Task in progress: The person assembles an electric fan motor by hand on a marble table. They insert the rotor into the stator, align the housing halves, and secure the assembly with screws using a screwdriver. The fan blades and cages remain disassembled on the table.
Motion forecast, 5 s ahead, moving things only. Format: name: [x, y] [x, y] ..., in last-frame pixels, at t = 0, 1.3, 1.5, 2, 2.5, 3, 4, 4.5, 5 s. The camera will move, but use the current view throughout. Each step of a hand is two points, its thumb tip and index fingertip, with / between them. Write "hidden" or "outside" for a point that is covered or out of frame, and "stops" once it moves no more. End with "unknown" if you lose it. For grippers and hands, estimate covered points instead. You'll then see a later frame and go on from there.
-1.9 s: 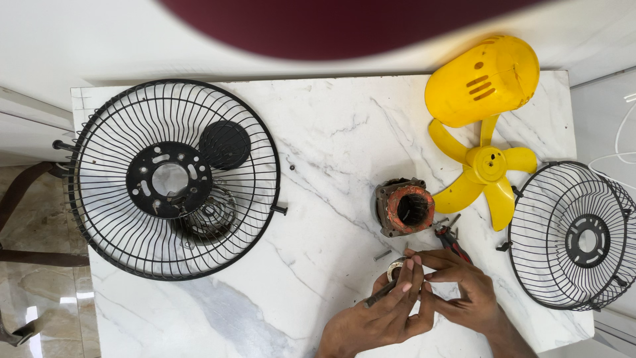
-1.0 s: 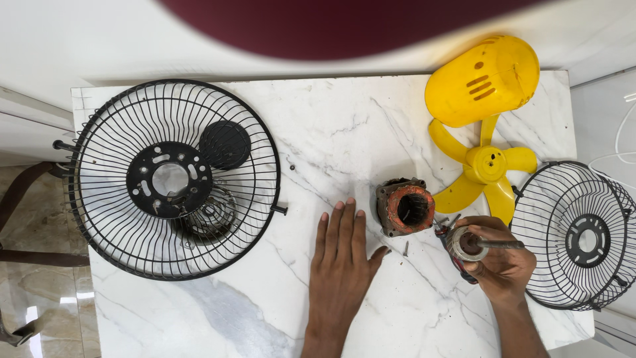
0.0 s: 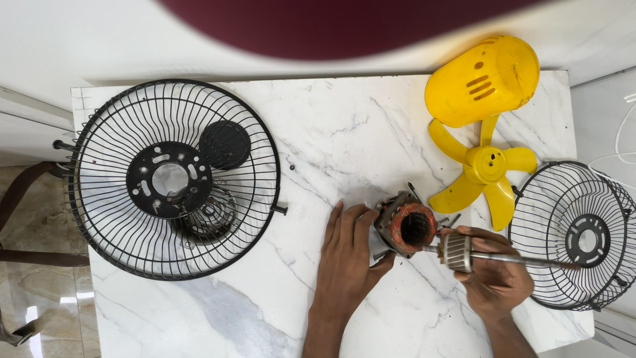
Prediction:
metal rotor with shaft: [460, 253] [421, 237] [420, 237] [419, 235] [417, 228] [416, 227] [422, 236] [427, 241] [426, 241]
motor stator with copper windings: [405, 226] [405, 228] [406, 228] [407, 228] [406, 226] [405, 229] [417, 247] stops
left hand: [391, 257]/[374, 210] [413, 261]/[390, 208] [414, 261]/[391, 208] [416, 262]/[393, 210] [417, 259]/[414, 220] [420, 267]/[410, 221] [414, 262]/[412, 250] [424, 271]/[419, 254] [422, 265]/[414, 253]
right hand: [456, 264]/[477, 237] [418, 252]/[423, 227] [419, 247]/[426, 234] [422, 240]/[428, 228] [432, 257]/[433, 245] [421, 249]/[425, 232] [421, 262]/[435, 249] [428, 258]/[440, 253] [424, 263]/[441, 252]

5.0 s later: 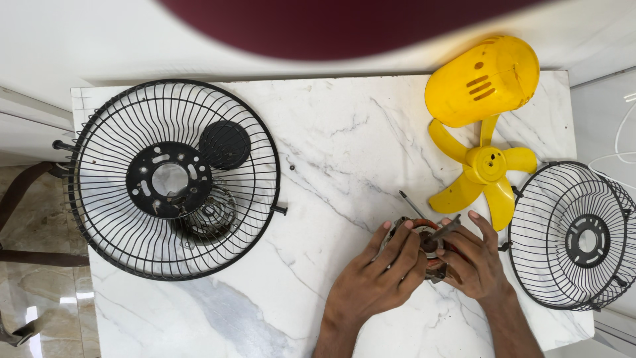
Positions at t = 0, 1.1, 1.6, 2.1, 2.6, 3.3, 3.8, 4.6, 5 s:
metal rotor with shaft: [426, 241] [424, 245] [421, 249] [422, 238] [408, 244] [407, 245] [407, 247] [403, 244] [399, 243]
motor stator with copper windings: [421, 250] [418, 248] [416, 248] [414, 239] [403, 240] stops
red and black screwdriver: [426, 221] [426, 221] [426, 221] [426, 221] [443, 230] [514, 281] [524, 293] [529, 337] [503, 327]
left hand: [422, 265]/[415, 253] [421, 272]/[414, 244] [411, 266]/[414, 249] [426, 275]/[400, 213] [404, 276]/[387, 212] [399, 278]/[385, 212] [398, 278]/[385, 214] [401, 281]/[384, 212] [400, 279]/[381, 209]
right hand: [425, 263]/[442, 252] [431, 255]/[430, 251] [429, 252]/[428, 243] [430, 254]/[431, 228] [442, 248]/[454, 230] [485, 272]/[495, 260] [485, 280]/[506, 267] [472, 307]/[500, 298] [455, 301]/[482, 286]

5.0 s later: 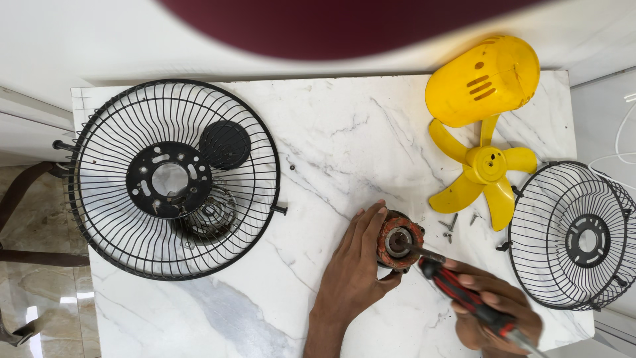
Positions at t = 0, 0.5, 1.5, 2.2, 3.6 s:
red and black screwdriver: [503, 326] [513, 240] [459, 230] [419, 192] [415, 194]
left hand: [400, 279]/[381, 209] [413, 274]/[368, 207] [405, 264]/[370, 208] [405, 272]/[373, 212] [398, 251]/[387, 227]
right hand: [455, 301]/[483, 286] [473, 231]/[502, 220] [427, 230]/[442, 208] [428, 230]/[443, 215] [415, 273]/[429, 233]

